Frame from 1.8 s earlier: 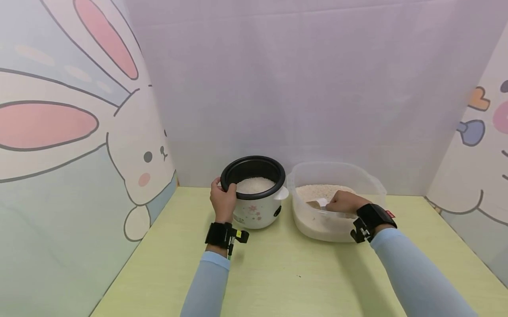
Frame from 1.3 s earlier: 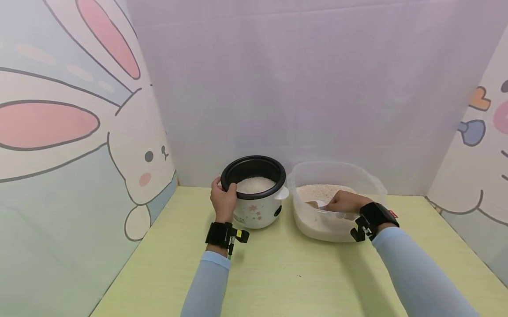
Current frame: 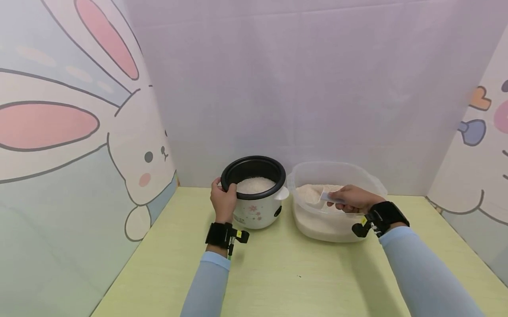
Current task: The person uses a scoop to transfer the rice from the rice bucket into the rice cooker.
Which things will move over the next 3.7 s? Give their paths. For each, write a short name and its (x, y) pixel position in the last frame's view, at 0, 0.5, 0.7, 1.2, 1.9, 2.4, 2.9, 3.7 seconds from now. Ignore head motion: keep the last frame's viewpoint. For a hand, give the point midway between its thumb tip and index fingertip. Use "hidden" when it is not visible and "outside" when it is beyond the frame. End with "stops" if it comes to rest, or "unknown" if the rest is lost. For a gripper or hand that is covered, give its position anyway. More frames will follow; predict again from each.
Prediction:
white plastic rice scoop: (317, 196) (319, 189) (320, 185) (324, 177) (317, 162) (298, 160) (285, 159) (282, 156)
right hand: (331, 200) (334, 194) (335, 192) (338, 185) (328, 172) (309, 171) (294, 173) (291, 174)

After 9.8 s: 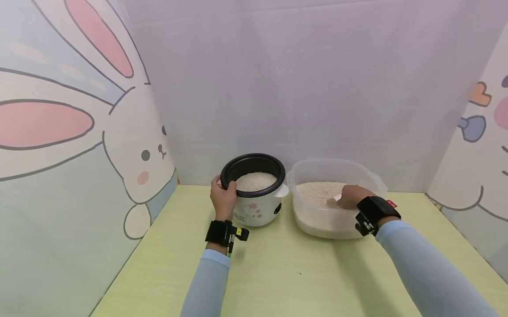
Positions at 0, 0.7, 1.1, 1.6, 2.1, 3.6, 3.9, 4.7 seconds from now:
white plastic rice scoop: (335, 202) (326, 203) (322, 202) (319, 203) (319, 203) (325, 176) (322, 170) (291, 157)
right hand: (342, 204) (340, 204) (336, 204) (336, 206) (331, 207) (337, 183) (335, 178) (304, 168)

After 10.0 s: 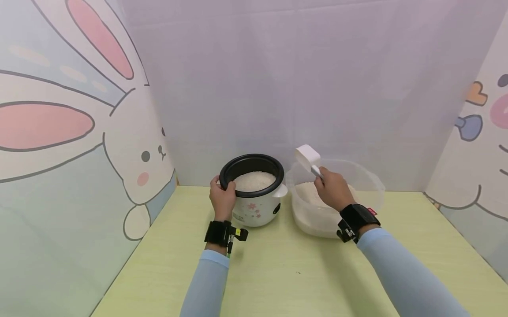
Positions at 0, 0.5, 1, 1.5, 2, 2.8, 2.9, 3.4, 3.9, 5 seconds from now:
white plastic rice scoop: (309, 158) (321, 171) (325, 180) (321, 191) (318, 194) (313, 199) (313, 199) (313, 200) (314, 199) (316, 178)
right hand: (321, 179) (331, 187) (333, 194) (333, 202) unknown

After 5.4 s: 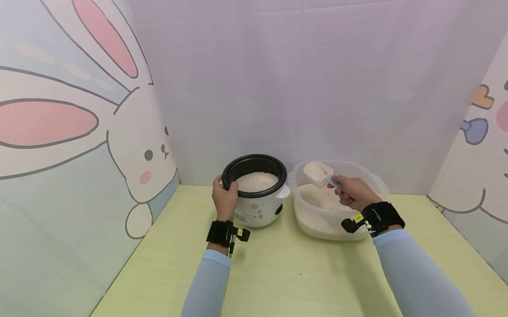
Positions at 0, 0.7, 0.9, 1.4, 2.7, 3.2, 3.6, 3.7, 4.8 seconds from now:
white plastic rice scoop: (321, 174) (304, 158) (295, 158) (280, 160) (273, 160) (272, 157) (275, 157) (275, 157) (270, 163)
right hand: (334, 180) (316, 167) (308, 167) (291, 171) (282, 176) (282, 175) (284, 176) (284, 176) (284, 182)

